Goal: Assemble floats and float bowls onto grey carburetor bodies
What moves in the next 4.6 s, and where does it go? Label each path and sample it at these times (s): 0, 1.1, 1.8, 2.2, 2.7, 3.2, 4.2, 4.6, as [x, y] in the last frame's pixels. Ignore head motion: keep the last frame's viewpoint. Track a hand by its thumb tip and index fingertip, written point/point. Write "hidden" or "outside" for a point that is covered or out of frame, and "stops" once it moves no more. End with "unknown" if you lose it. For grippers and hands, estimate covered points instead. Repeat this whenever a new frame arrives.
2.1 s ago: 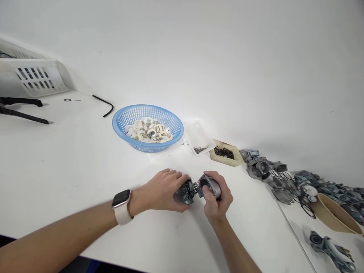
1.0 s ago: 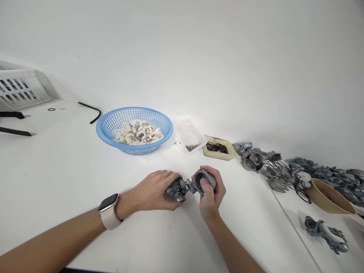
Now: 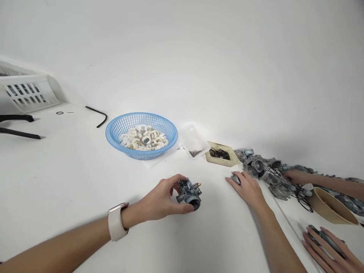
grey carburetor body with brass jets: [189, 194] [182, 197] [180, 198] [181, 200] [181, 199] [181, 198] [179, 193] [179, 193]
grey metal float bowl: [237, 180] [244, 182] [244, 182] [244, 182] [244, 182] [244, 182] [232, 181] [199, 184]
left hand: [191, 208]/[188, 183] [187, 214]/[189, 180] [188, 204]/[185, 195] [190, 207]/[186, 198] [190, 205]/[186, 197] [189, 204]/[185, 196] [186, 202]/[186, 182] [182, 208]/[185, 184]
right hand: [227, 177]/[231, 175] [191, 199]/[193, 199] [193, 198]/[189, 205] [193, 198]/[190, 205] [194, 197]/[191, 203] [193, 197]/[190, 203] [223, 184]/[231, 173] [198, 192]/[192, 173]

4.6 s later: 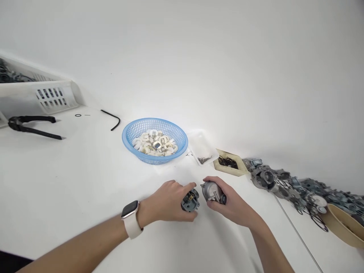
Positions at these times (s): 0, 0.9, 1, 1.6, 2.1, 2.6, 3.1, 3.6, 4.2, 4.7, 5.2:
grey carburetor body with brass jets: [191, 200] [190, 204] [190, 203] [189, 203] [189, 205] [188, 208] stops
grey metal float bowl: [213, 193] [209, 192] [209, 193] [212, 195] [209, 196] [214, 196] [213, 199] [211, 198] [215, 197] [213, 200] [211, 201]
left hand: [195, 216]/[196, 191] [196, 220]/[193, 197] [196, 219]/[194, 197] [188, 216]/[201, 197] [190, 221]/[198, 198] [191, 222]/[201, 199] [191, 220]/[200, 202] [192, 221]/[197, 203] [192, 222]/[199, 200] [193, 222]/[198, 200] [193, 222]/[195, 205]
right hand: [211, 200]/[204, 181] [204, 196]/[203, 184] [203, 198]/[204, 184] [203, 201]/[207, 188] [200, 202]/[204, 187] [205, 201]/[208, 187] [204, 203]/[206, 190] [201, 202]/[204, 190] [205, 200]/[209, 188] [204, 202]/[204, 192] [202, 204]/[201, 194]

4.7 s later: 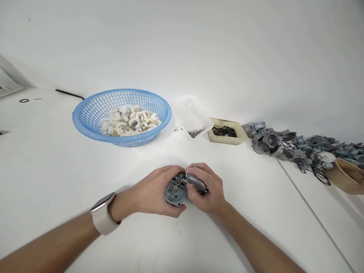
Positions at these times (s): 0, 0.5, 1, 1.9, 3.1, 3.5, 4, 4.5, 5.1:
grey carburetor body with brass jets: [176, 190] [175, 192] [175, 192] [178, 192] [184, 201] [185, 201] [188, 209] stops
grey metal float bowl: [197, 183] [195, 184] [195, 183] [201, 177] [201, 187] [207, 178] [205, 179] [204, 180] [197, 182]
left hand: [180, 205]/[185, 181] [179, 205]/[181, 187] [180, 206]/[181, 186] [186, 213]/[188, 179] [195, 223]/[190, 189] [198, 226]/[191, 189] [197, 236]/[195, 198] [197, 234]/[192, 204] [198, 232]/[190, 204]
right hand: [191, 182]/[187, 172] [188, 185]/[183, 176] [189, 183]/[183, 177] [201, 162]/[194, 155] [189, 166]/[189, 169] [207, 159]/[201, 159] [212, 163]/[207, 161] [212, 164]/[209, 161] [205, 161]/[198, 162]

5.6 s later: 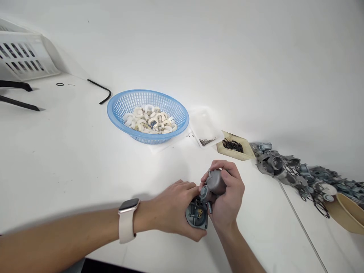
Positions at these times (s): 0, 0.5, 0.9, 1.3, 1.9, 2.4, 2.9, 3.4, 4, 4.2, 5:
grey metal float bowl: [213, 187] [213, 186] [213, 185] [215, 188] [218, 187] [217, 187] [217, 187] [215, 187] [221, 186] [221, 185] [213, 186]
left hand: [203, 235]/[201, 206] [200, 233]/[201, 207] [202, 232]/[203, 206] [206, 234]/[202, 202] [212, 231]/[208, 212] [214, 231]/[211, 215] [214, 231]/[209, 212] [216, 235]/[211, 213] [209, 249]/[205, 207] [205, 250]/[200, 207] [200, 232]/[194, 215]
right hand: [221, 170]/[215, 170] [221, 169]/[215, 169] [219, 172]/[214, 171] [221, 176]/[217, 175] [224, 174]/[219, 174] [224, 172]/[219, 172] [224, 173]/[219, 173] [220, 178]/[215, 174] [229, 174]/[223, 172] [229, 174]/[224, 172] [216, 178]/[211, 173]

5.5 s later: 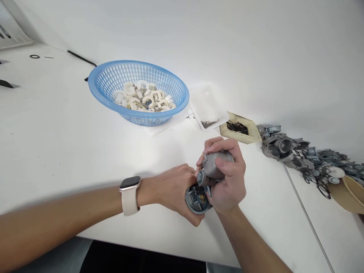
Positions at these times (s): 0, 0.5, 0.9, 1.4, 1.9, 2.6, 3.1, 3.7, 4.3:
grey metal float bowl: [213, 168] [216, 168] [219, 164] [220, 165] [219, 168] [216, 171] stops
left hand: [198, 215]/[192, 198] [200, 214]/[193, 197] [201, 218]/[201, 197] [201, 219]/[202, 196] [199, 215]/[197, 197] [198, 219]/[194, 198] [197, 217]/[193, 198] stops
right hand: [216, 160]/[211, 155] [221, 156]/[217, 154] [231, 147]/[224, 149] [235, 149]/[226, 149] [228, 156]/[221, 153] [218, 163]/[215, 155] [220, 163]/[217, 156] [219, 159]/[217, 154] [216, 161]/[214, 155]

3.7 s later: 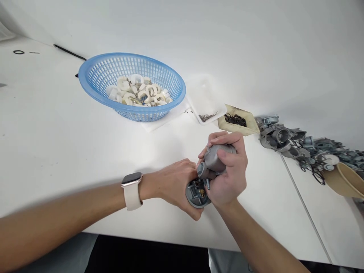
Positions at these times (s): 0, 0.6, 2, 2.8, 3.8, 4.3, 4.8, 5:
grey carburetor body with brass jets: [198, 193] [197, 191] [199, 193] [199, 194] [197, 197] [193, 193] [192, 188] [191, 187]
grey metal float bowl: [214, 161] [214, 161] [214, 155] [217, 153] [224, 155] [233, 148] [263, 144] [267, 138]
left hand: [198, 207]/[193, 191] [198, 208]/[191, 191] [209, 223]/[199, 193] [207, 216]/[201, 189] [206, 219]/[205, 192] [197, 218]/[206, 179] [188, 214]/[203, 172] [189, 215]/[202, 174]
right hand: [217, 150]/[215, 146] [214, 152]/[212, 147] [220, 139]/[215, 141] [225, 137]/[220, 139] [228, 142]/[221, 143] [234, 127]/[220, 135] [245, 144]/[247, 146] [254, 138]/[254, 136]

